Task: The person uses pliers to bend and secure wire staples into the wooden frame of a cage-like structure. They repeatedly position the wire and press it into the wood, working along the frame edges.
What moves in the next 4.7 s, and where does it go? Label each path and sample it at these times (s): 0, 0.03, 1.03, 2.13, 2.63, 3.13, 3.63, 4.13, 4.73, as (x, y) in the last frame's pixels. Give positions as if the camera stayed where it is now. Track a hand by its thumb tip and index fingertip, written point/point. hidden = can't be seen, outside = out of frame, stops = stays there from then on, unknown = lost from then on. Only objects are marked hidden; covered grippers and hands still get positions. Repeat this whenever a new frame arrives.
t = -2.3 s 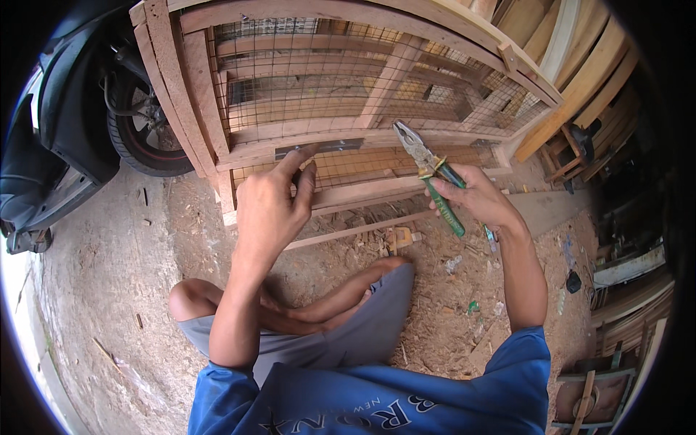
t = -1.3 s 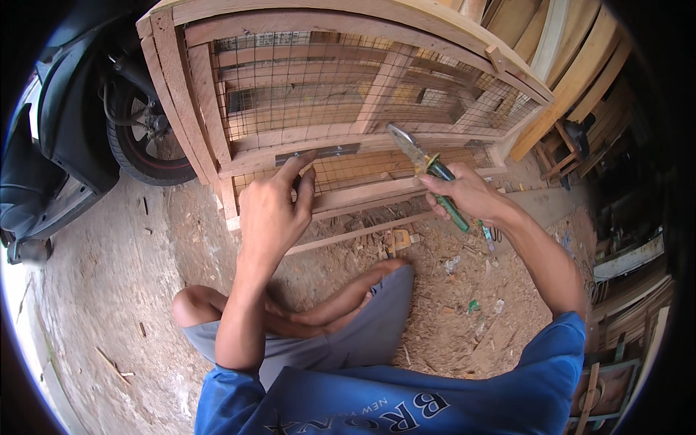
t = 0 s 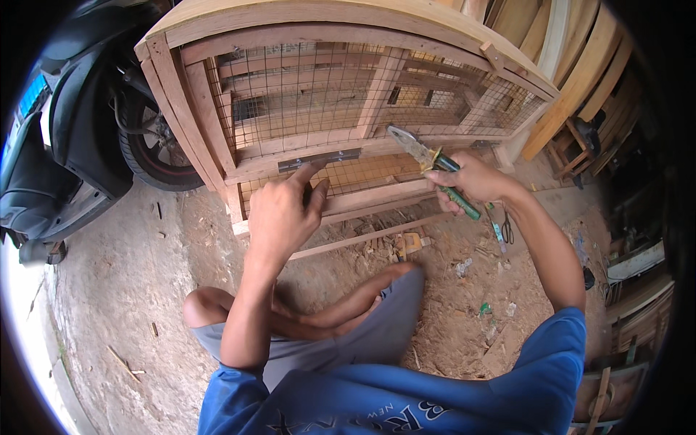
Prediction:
green and yellow handled pliers: (430, 161) (429, 162) (439, 157) (385, 279) (399, 193) (399, 180) (395, 182) (408, 201) (408, 184)
left hand: (322, 182)/(320, 160) (322, 181)/(321, 159) (450, 172)/(450, 149) (384, 265)/(384, 267) (394, 171)/(400, 180) (402, 159)/(391, 156) (401, 169)/(389, 161) (407, 180)/(401, 174) (405, 167)/(391, 158)
right hand: (425, 175)/(434, 189) (426, 175)/(434, 190) (447, 166)/(440, 179) (389, 306)/(369, 293) (413, 208)/(389, 219) (400, 192)/(390, 202) (399, 192)/(380, 195) (421, 221)/(392, 223) (427, 210)/(399, 207)

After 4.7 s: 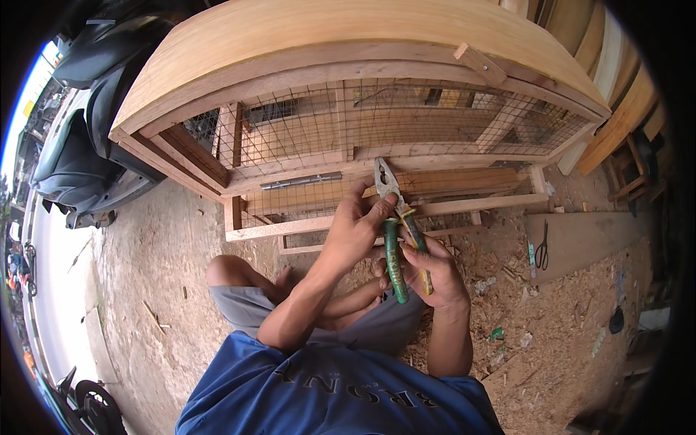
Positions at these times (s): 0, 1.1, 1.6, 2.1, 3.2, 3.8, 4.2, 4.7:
green and yellow handled pliers: (396, 212) (409, 204) (415, 214) (417, 203) (416, 197) (409, 189) (387, 215) (386, 207)
left hand: (393, 195)/(388, 180) (426, 199)/(418, 192) (433, 215)/(423, 204) (431, 200)/(424, 191) (433, 192)/(434, 190) (416, 189)/(424, 190) (409, 218)/(391, 208) (404, 204)/(390, 199)
right hand: (407, 245)/(385, 234) (412, 238)/(413, 227) (413, 249)/(416, 236) (415, 236)/(415, 223) (417, 235)/(429, 216) (424, 238)/(431, 214) (384, 253)/(386, 224) (388, 252)/(387, 218)

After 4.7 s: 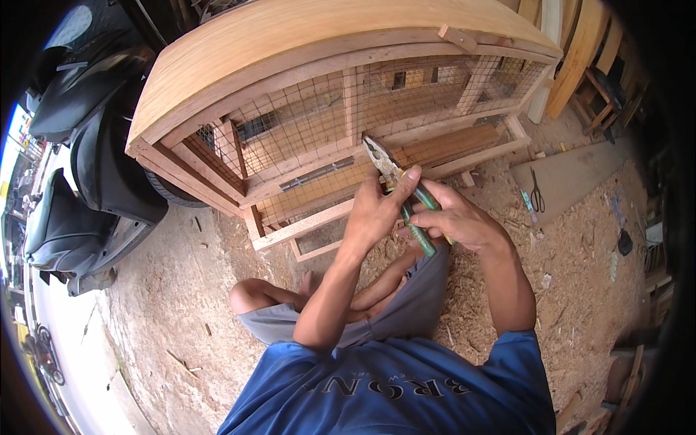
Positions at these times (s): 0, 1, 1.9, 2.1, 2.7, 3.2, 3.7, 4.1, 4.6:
green and yellow handled pliers: (398, 179) (399, 174) (385, 177) (387, 175) (387, 176) (405, 196) (401, 200) (397, 176) (398, 177)
left hand: (415, 170)/(397, 174) (417, 166)/(410, 166) (396, 169)/(402, 165) (392, 168)/(402, 165) (401, 158)/(411, 171) (422, 188)/(399, 184) (418, 200)/(397, 188) (409, 169)/(393, 166) (412, 171)/(398, 169)
right hand: (413, 218)/(400, 191) (418, 213)/(419, 175) (386, 222)/(404, 188) (389, 220)/(404, 187) (407, 221)/(413, 178) (409, 234)/(406, 197) (405, 230)/(400, 207) (401, 201)/(406, 180) (407, 204)/(418, 175)

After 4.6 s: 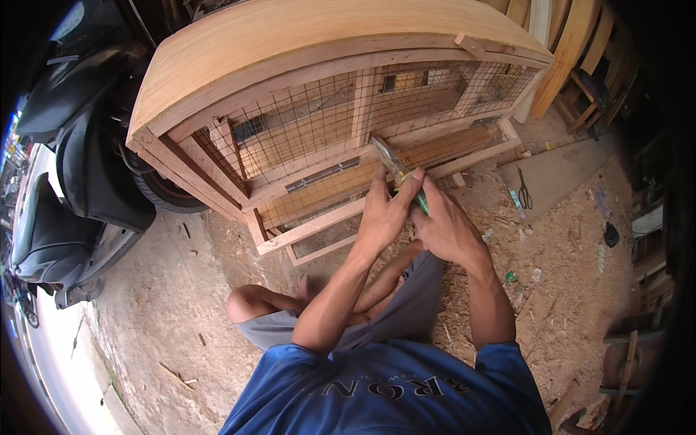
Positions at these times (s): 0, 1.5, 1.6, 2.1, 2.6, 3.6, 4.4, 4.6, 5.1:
green and yellow handled pliers: (401, 177) (392, 182) (387, 181) (381, 180) (385, 180) (393, 208) (350, 314) (359, 313) (525, 257)
left hand: (417, 171)/(399, 170) (406, 179)/(392, 179) (403, 175)/(388, 177) (392, 173)/(381, 175) (401, 177)/(384, 172) (375, 205)/(370, 197) (287, 341)/(302, 349) (259, 355)/(283, 358) (418, 221)/(418, 227)
right hand: (412, 204)/(420, 176) (402, 215)/(406, 186) (399, 211)/(402, 186) (397, 213)/(403, 195) (401, 212)/(405, 184) (394, 234)/(391, 217) (350, 329)/(344, 323) (359, 330)/(352, 322) (508, 290)/(493, 267)

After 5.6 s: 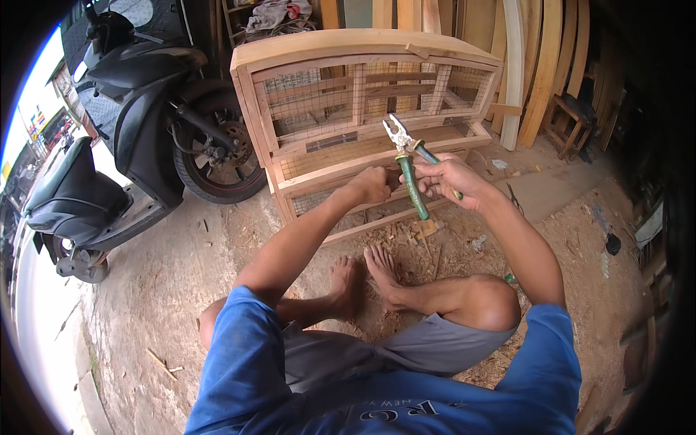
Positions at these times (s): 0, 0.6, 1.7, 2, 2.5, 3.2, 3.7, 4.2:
green and yellow handled pliers: (410, 152) (395, 148) (397, 152) (390, 143) (385, 140) (402, 145) stops
left hand: (390, 189)/(386, 189) (400, 144)/(384, 153) (406, 144)/(404, 161) (401, 136)/(392, 153) (397, 138)/(393, 143) (415, 136)/(402, 150) (412, 133)/(379, 156) (411, 137)/(386, 156)
right hand: (416, 164)/(406, 169) (403, 158)/(397, 162) (399, 160)/(401, 161) (394, 153)/(389, 154) (389, 159)/(387, 171) (417, 163)/(404, 165) (416, 154)/(400, 154) (414, 158)/(397, 154)

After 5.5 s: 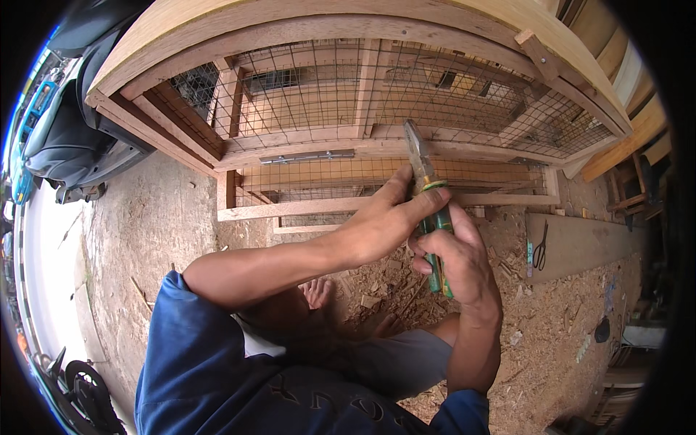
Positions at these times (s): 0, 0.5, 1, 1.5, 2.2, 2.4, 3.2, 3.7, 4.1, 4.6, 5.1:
green and yellow handled pliers: (428, 189) (432, 209) (425, 207) (414, 201) (418, 198) (419, 197) (417, 203) (416, 201) (417, 201) (417, 197) (415, 194)
left hand: (443, 190)/(425, 187) (454, 219)/(427, 196) (443, 207)/(427, 199) (427, 185)/(416, 186) (430, 179)/(417, 189) (431, 177)/(419, 188) (425, 182)/(415, 183) (427, 182)/(412, 184) (429, 182)/(417, 185) (425, 170)/(420, 182) (422, 168)/(422, 172)
right hand: (427, 233)/(413, 211) (435, 261)/(418, 226) (422, 253)/(418, 203) (421, 254)/(409, 200) (427, 216)/(406, 202) (430, 208)/(407, 207) (419, 235)/(400, 210) (414, 239)/(396, 216) (421, 234)/(402, 216) (424, 239)/(403, 220) (420, 218)/(399, 216)

